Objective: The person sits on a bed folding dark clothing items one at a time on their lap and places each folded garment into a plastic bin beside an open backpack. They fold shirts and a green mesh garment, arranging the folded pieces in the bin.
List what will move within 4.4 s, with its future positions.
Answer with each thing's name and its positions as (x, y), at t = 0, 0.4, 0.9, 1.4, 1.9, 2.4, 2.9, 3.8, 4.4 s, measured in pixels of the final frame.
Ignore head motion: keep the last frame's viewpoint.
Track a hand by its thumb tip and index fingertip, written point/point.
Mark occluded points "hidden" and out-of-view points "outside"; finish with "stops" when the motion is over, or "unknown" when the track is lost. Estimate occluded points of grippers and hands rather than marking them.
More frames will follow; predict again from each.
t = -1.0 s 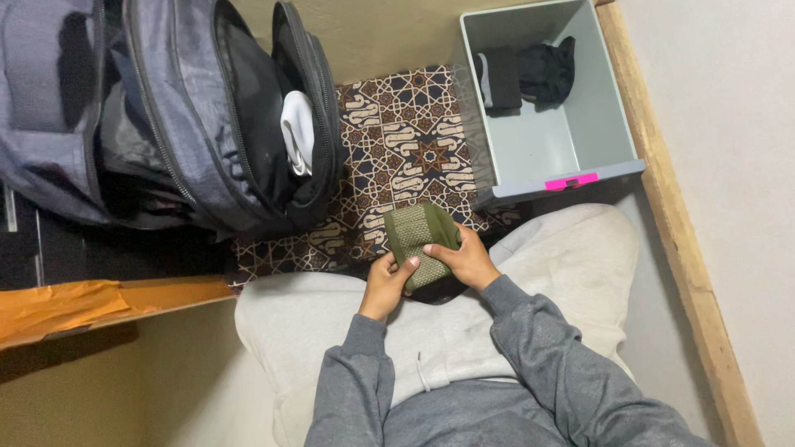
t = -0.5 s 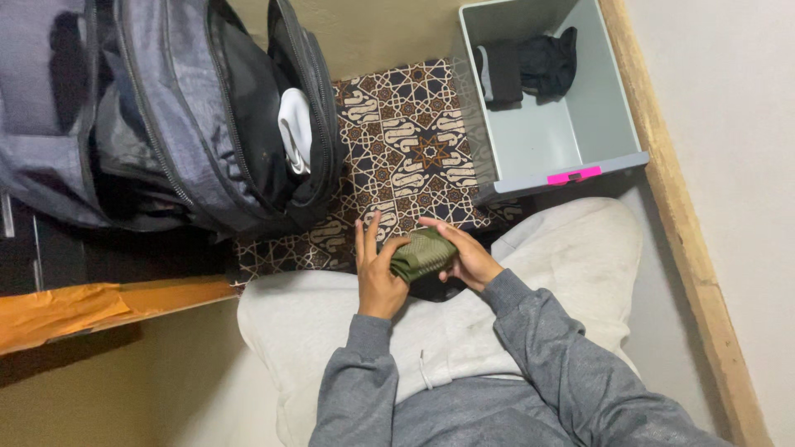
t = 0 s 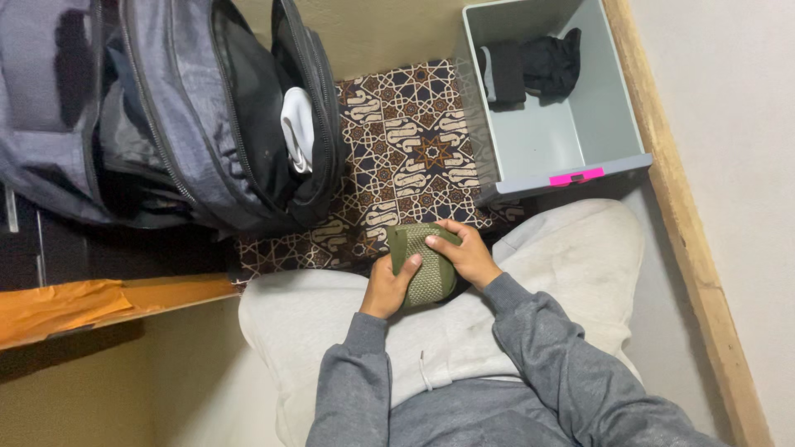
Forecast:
green mesh garment: (422, 263) (416, 261) (399, 259) (407, 238) (404, 242) (405, 245) (410, 235) (403, 235) (404, 241)
left hand: (419, 259)/(419, 252) (405, 248)/(404, 234) (377, 241)/(382, 229) (399, 247)/(401, 234) (389, 243)/(392, 229) (385, 244)/(386, 227) (396, 247)/(397, 238) (406, 250)/(387, 222) (364, 242)/(375, 227)
right hand: (427, 239)/(425, 229) (419, 252)/(421, 238) (415, 269)/(410, 240) (422, 247)/(417, 237) (414, 262)/(408, 246) (413, 261)/(407, 242) (424, 235)/(419, 223) (420, 251)/(422, 218) (428, 251)/(440, 202)

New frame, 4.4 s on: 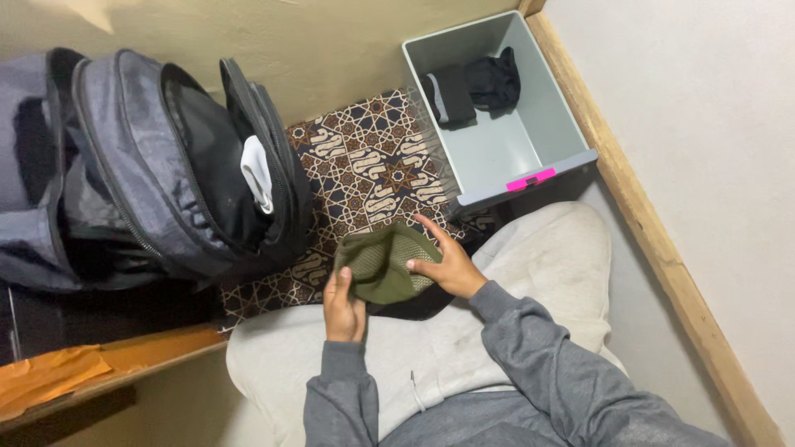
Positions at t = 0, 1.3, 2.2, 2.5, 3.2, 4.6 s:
green mesh garment: (386, 263) (386, 280) (405, 276) (402, 287) (373, 271) (391, 272)
left hand: (347, 270)/(356, 254) (374, 272)/(368, 259) (394, 289)/(387, 255) (381, 269)/(379, 254) (370, 272)/(355, 256) (380, 269)/(364, 257)
right hand: (410, 268)/(415, 219) (392, 278)/(389, 260) (400, 268)/(395, 254) (397, 272)/(392, 262) (385, 281)/(384, 275) (397, 271)/(397, 261)

